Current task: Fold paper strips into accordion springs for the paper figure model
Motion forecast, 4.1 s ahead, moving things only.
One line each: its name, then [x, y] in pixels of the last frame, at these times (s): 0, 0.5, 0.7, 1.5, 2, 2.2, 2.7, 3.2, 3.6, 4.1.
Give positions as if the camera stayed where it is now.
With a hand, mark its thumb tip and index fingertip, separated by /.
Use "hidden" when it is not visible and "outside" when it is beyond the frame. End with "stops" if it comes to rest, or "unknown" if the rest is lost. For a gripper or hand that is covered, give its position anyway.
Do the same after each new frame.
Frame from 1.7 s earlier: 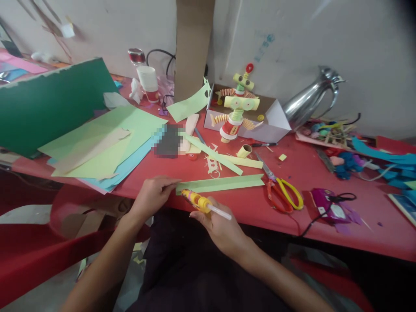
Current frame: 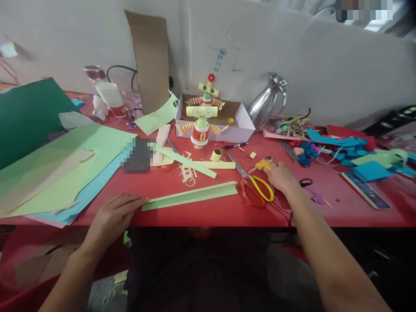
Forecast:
long light green paper strip: [190, 196] [188, 203] [186, 202] [187, 201] [186, 199] [185, 199] [186, 196] [186, 194] [169, 207] [179, 193]
left hand: [137, 207]/[148, 203] [140, 205]/[146, 202] [141, 198]/[144, 196] [135, 203]/[144, 203] [147, 201]/[146, 198] [143, 196]/[150, 195] [181, 214]/[189, 201] [138, 199]/[138, 185] [180, 216]/[172, 197] [160, 202]/[175, 189]
right hand: [268, 167]/[272, 163] [234, 196]/[221, 182] [230, 189]/[221, 184] [234, 198]/[222, 199] [227, 200]/[225, 202] [226, 197]/[224, 199] [222, 206]/[221, 208] [226, 207]/[220, 208] [197, 252]/[189, 237] [216, 184]/[217, 178]

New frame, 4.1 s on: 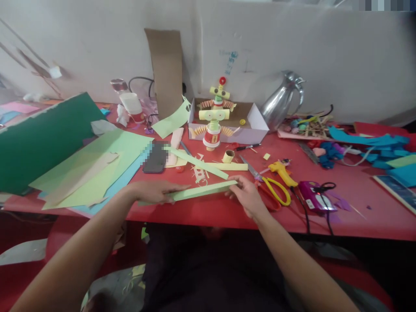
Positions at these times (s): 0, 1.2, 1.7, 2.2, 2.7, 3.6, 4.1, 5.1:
yellow hot glue gun: [281, 171] [281, 171] [278, 168] [251, 198] [251, 191] [241, 192] [222, 199] [185, 207]
left hand: [175, 200]/[188, 189] [192, 189]/[195, 179] [191, 189]/[192, 185] [192, 189]/[192, 187] [192, 189]/[193, 186] [193, 189]/[195, 188] [167, 194]/[168, 194] [150, 202]/[153, 203]
right hand: [228, 184]/[229, 179] [217, 201]/[216, 190] [278, 174]/[281, 169] [250, 202]/[243, 203] [244, 195]/[240, 199] [232, 199]/[228, 190] [220, 205]/[215, 196] [191, 212]/[187, 203]

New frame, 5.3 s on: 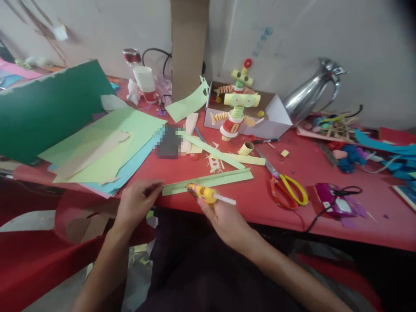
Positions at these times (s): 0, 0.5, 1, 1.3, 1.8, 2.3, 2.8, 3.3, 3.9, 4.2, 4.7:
yellow hot glue gun: [204, 193] [184, 198] [186, 200] [203, 197] [206, 195] [179, 192] [244, 182] [302, 158] [301, 164] stops
long light green paper strip: [205, 181] [206, 183] [207, 183] [206, 183] [207, 182] [205, 183] [205, 183] [203, 180] [203, 180] [201, 179] [196, 182]
left hand: [161, 188]/[163, 184] [159, 189]/[159, 181] [162, 191]/[165, 188] [163, 190]/[165, 190] [163, 190]/[165, 190] [162, 190]/[166, 189] [163, 190]/[165, 189] [161, 183]/[163, 183] [158, 183]/[164, 181] [156, 181]/[165, 180] [147, 180]/[161, 180]
right hand: [198, 201]/[191, 190] [179, 204]/[172, 194] [186, 207]/[179, 196] [200, 205]/[192, 191] [200, 202]/[192, 191] [176, 200]/[171, 198] [240, 188]/[235, 190] [302, 162]/[311, 160] [248, 187]/[244, 171] [244, 180]/[238, 173] [240, 179]/[238, 180]

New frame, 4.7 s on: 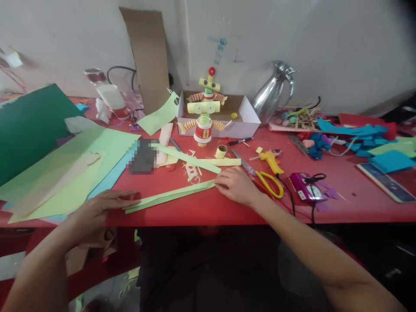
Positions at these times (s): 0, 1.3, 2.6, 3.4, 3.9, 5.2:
long light green paper strip: [173, 195] [172, 197] [186, 199] [187, 197] [161, 181] [124, 166]
long light green paper strip: [190, 159] [190, 159] [190, 159] [190, 159] [190, 159] [177, 134]
left hand: [118, 203]/[136, 199] [172, 206]/[170, 199] [179, 214]/[189, 201] [152, 210]/[149, 205] [180, 189]/[179, 186] [175, 175]/[173, 163]
right hand: [217, 184]/[216, 186] [206, 194]/[204, 191] [224, 199]/[212, 193] [227, 190]/[224, 186] [204, 191]/[205, 194] [172, 168]/[181, 166]

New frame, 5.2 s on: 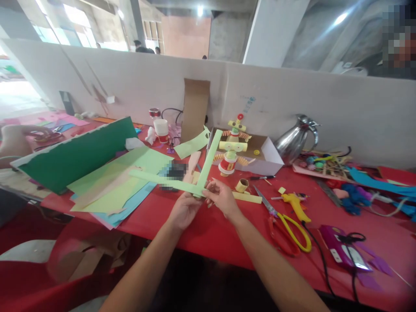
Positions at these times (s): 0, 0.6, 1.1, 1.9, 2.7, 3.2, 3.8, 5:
yellow hot glue gun: [294, 205] [294, 205] [294, 205] [294, 205] [293, 196] [303, 202] [243, 226] [285, 205]
long light green paper strip: [166, 181] [163, 178] [156, 190] [151, 196] [150, 200] [197, 283] [193, 289] [148, 211]
long light green paper strip: [209, 162] [198, 154] [203, 161] [205, 164] [202, 184] stops
left hand: [202, 198]/[203, 186] [196, 187]/[202, 186] [199, 192]/[199, 192] [194, 198]/[192, 199] [194, 203]/[191, 202] [216, 243]/[224, 235] [212, 241]/[223, 237] [185, 206]/[182, 206]
right hand: [202, 190]/[207, 190] [199, 190]/[202, 190] [202, 190]/[204, 192] [206, 192]/[207, 195] [297, 206]/[298, 201] [300, 213]/[294, 211] [245, 233]/[249, 246] [245, 203]/[244, 201]

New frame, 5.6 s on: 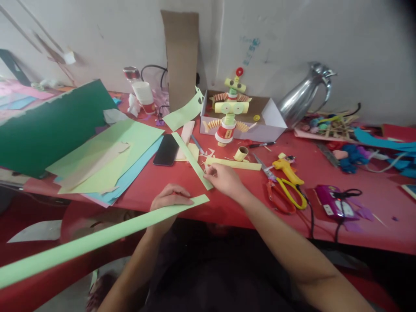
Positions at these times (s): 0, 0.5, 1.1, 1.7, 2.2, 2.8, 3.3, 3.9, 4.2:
long light green paper strip: [114, 233] [115, 234] [102, 230] [97, 219] [92, 217] [134, 177] [132, 181] [116, 130] [135, 134]
long light green paper strip: [192, 160] [202, 124] [249, 107] [227, 118] [214, 124] [210, 120] [210, 229] [161, 208] [167, 207]
left hand: [188, 202]/[192, 204] [189, 206]/[190, 207] [189, 200]/[188, 199] [189, 195]/[188, 193] [187, 191]/[185, 190] [188, 190]/[184, 181] [189, 171]/[188, 168] [180, 146]/[178, 149] [188, 160]/[185, 156]
right hand: [203, 177]/[207, 177] [203, 176]/[205, 181] [204, 194]/[197, 190] [205, 185]/[205, 193] [198, 196]/[197, 186] [194, 185]/[194, 178] [198, 173]/[190, 173] [206, 158]/[204, 152] [211, 161]/[208, 161]

